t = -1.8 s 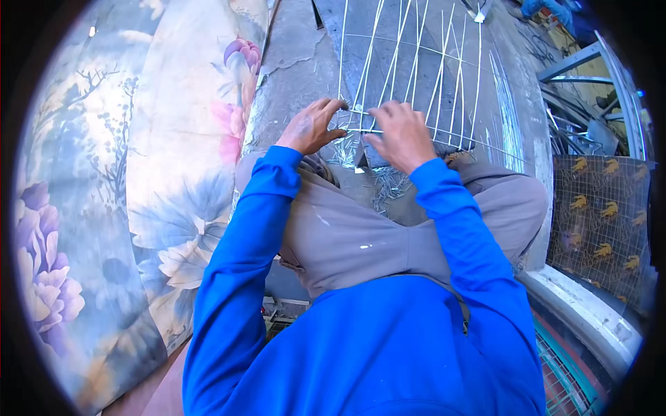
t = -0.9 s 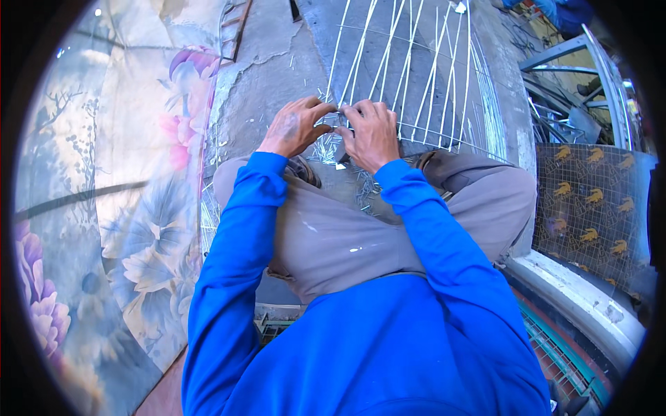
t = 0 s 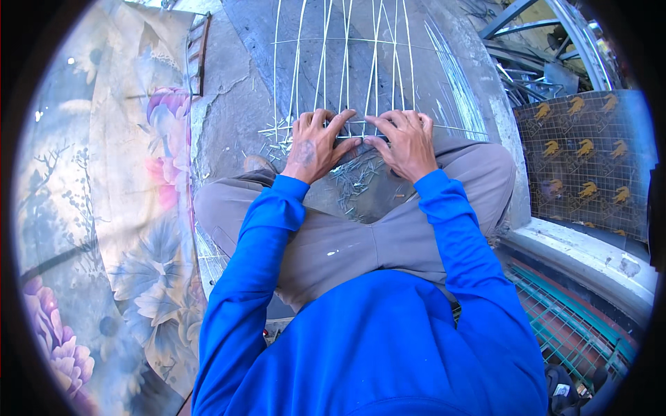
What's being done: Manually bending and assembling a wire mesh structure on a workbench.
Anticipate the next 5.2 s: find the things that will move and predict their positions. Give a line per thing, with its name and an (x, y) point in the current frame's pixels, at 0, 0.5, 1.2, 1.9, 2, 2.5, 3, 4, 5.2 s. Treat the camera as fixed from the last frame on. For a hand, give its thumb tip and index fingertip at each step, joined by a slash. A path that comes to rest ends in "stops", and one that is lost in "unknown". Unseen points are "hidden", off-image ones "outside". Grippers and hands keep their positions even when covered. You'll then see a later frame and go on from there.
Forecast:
left hand: (358, 143)/(351, 115) (358, 142)/(354, 122) (357, 144)/(353, 118) (381, 142)/(378, 123) (380, 142)/(378, 123) (383, 141)/(379, 125) (379, 147)/(380, 121) (299, 164)/(305, 140) (268, 65)/(265, 59)
right hand: (369, 142)/(369, 119) (364, 141)/(367, 123) (398, 142)/(403, 116) (390, 141)/(391, 124) (389, 141)/(390, 125) (393, 140)/(393, 128) (397, 140)/(396, 124) (373, 148)/(370, 131) (417, 55)/(421, 49)

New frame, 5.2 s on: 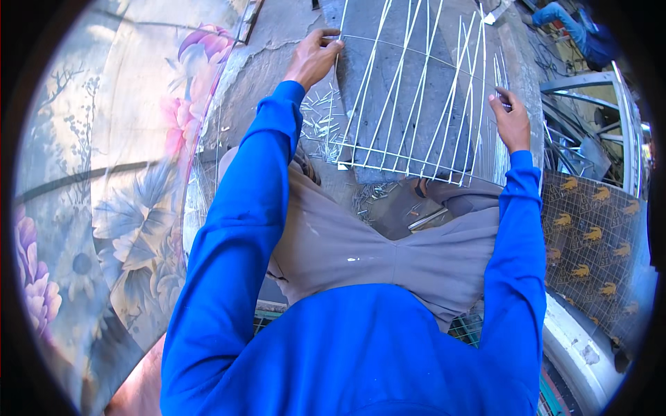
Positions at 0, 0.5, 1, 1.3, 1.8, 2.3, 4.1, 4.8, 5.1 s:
left hand: (339, 43)/(336, 34) (341, 48)/(337, 39) (368, 51)/(343, 28) (362, 52)/(358, 40) (355, 50)/(358, 40) (347, 47)/(351, 36) (396, 76)/(395, 45) (431, 185)/(428, 161) (431, 185)/(431, 158)
right hand: (490, 96)/(494, 91) (488, 92)/(487, 84) (480, 88)/(479, 85) (477, 87)/(476, 85) (470, 84)/(471, 82) (469, 83)/(468, 80) (410, 65)/(417, 52) (389, 58)/(394, 41) (391, 66)/(394, 51)

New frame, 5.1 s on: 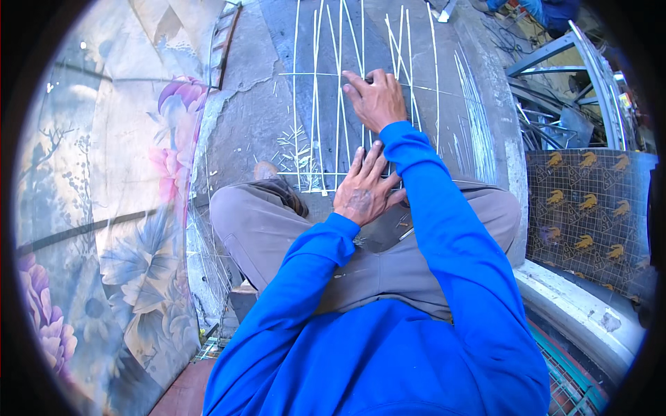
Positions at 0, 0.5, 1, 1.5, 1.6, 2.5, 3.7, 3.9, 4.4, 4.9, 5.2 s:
wire mesh frame: (359, 85) (362, 90) (370, 94) (364, 96) (363, 94) (373, 99) (365, 106) (364, 104) (364, 107) (359, 103) (359, 103)
left hand: (405, 194)/(400, 168) (397, 195)/(388, 178) (390, 195)/(389, 167) (384, 195)/(384, 173) (385, 194)/(386, 169) (351, 184)/(350, 130) (329, 192)/(338, 119) (328, 191)/(336, 120) (327, 190)/(336, 121) (325, 194)/(349, 120) (330, 194)/(363, 126)
right hand: (346, 89)/(346, 74) (343, 100)/(343, 85) (339, 112)/(342, 96) (341, 123)/(344, 105) (343, 125)/(344, 106) (414, 115)/(415, 92) (400, 192)/(389, 118) (400, 192)/(390, 118) (402, 186)/(389, 113) (399, 194)/(385, 110) (384, 190)/(364, 112)

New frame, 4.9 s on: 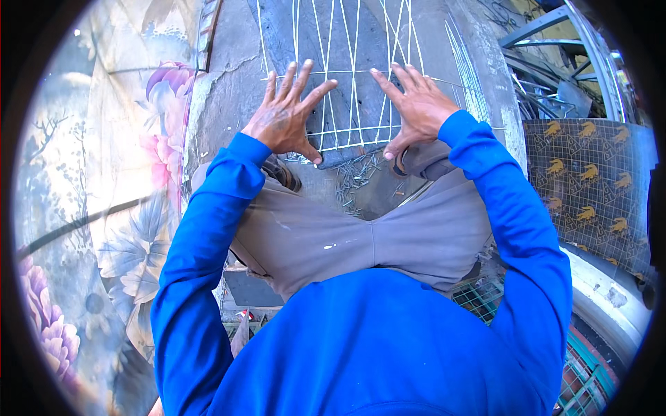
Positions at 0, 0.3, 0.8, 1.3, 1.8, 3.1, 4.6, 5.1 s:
left hand: (315, 159)/(336, 81) (320, 159)/(351, 87) (326, 154)/(348, 87) (329, 151)/(346, 91) (330, 150)/(344, 94) (408, 151)/(395, 78) (403, 152)/(416, 93) (329, 134)/(317, 69)
right hand: (391, 156)/(373, 71) (375, 153)/(352, 74) (380, 150)/(347, 81) (380, 148)/(349, 80) (380, 148)/(357, 77) (410, 97)/(422, 72) (411, 97)/(418, 88) (413, 92)/(416, 86)

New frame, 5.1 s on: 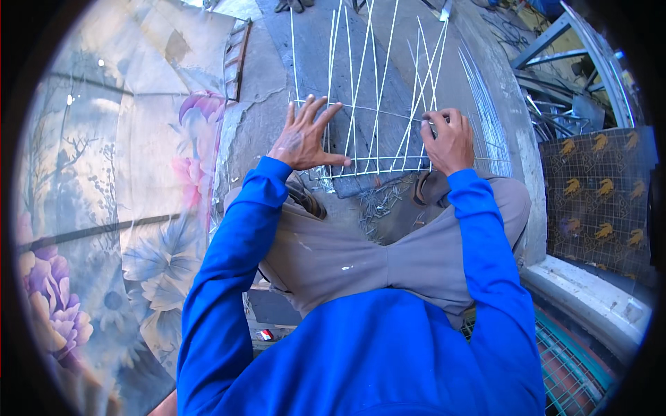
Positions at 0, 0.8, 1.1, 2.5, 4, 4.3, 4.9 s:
left hand: (348, 167)/(336, 105) (327, 112)/(322, 98) (329, 111)/(325, 101) (325, 111)/(316, 114) (401, 173)/(387, 142) (350, 134)/(327, 115) (306, 127)/(302, 131)
right hand: (425, 124)/(427, 118) (337, 138)/(354, 104) (337, 130)/(353, 100) (344, 123)/(350, 119) (404, 165)/(422, 147) (405, 157)/(422, 146) (427, 131)/(442, 126)

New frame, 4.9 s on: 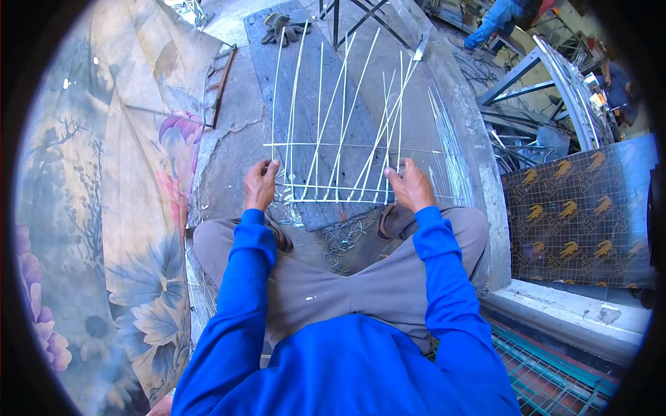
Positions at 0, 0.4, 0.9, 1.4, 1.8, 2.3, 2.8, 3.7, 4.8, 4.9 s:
wire mesh frame: (341, 130) (336, 131) (331, 134) (328, 136) (331, 139) (334, 139) (336, 136) (348, 123) (338, 138) (338, 136)
low dark wooden workbench: (317, 116) (317, 116) (317, 116) (317, 116) (328, 117) (328, 117) (325, 114) (325, 96) (288, 114) (286, 114)
left hand: (277, 162)/(273, 165) (255, 166)/(246, 175) (271, 159)/(281, 163) (271, 158)/(276, 159) (276, 155)/(281, 157) (286, 154)/(285, 159) (289, 159)/(290, 164) (240, 151)/(247, 158) (240, 113)/(253, 120) (236, 118)/(250, 124)
right hand: (388, 169)/(403, 164) (358, 189)/(371, 178) (324, 201)/(328, 195) (332, 207)/(329, 212) (373, 208)/(374, 206) (378, 202)/(378, 200) (383, 201)/(378, 199) (418, 177)/(412, 173) (429, 171)/(426, 174) (428, 168)/(424, 172)

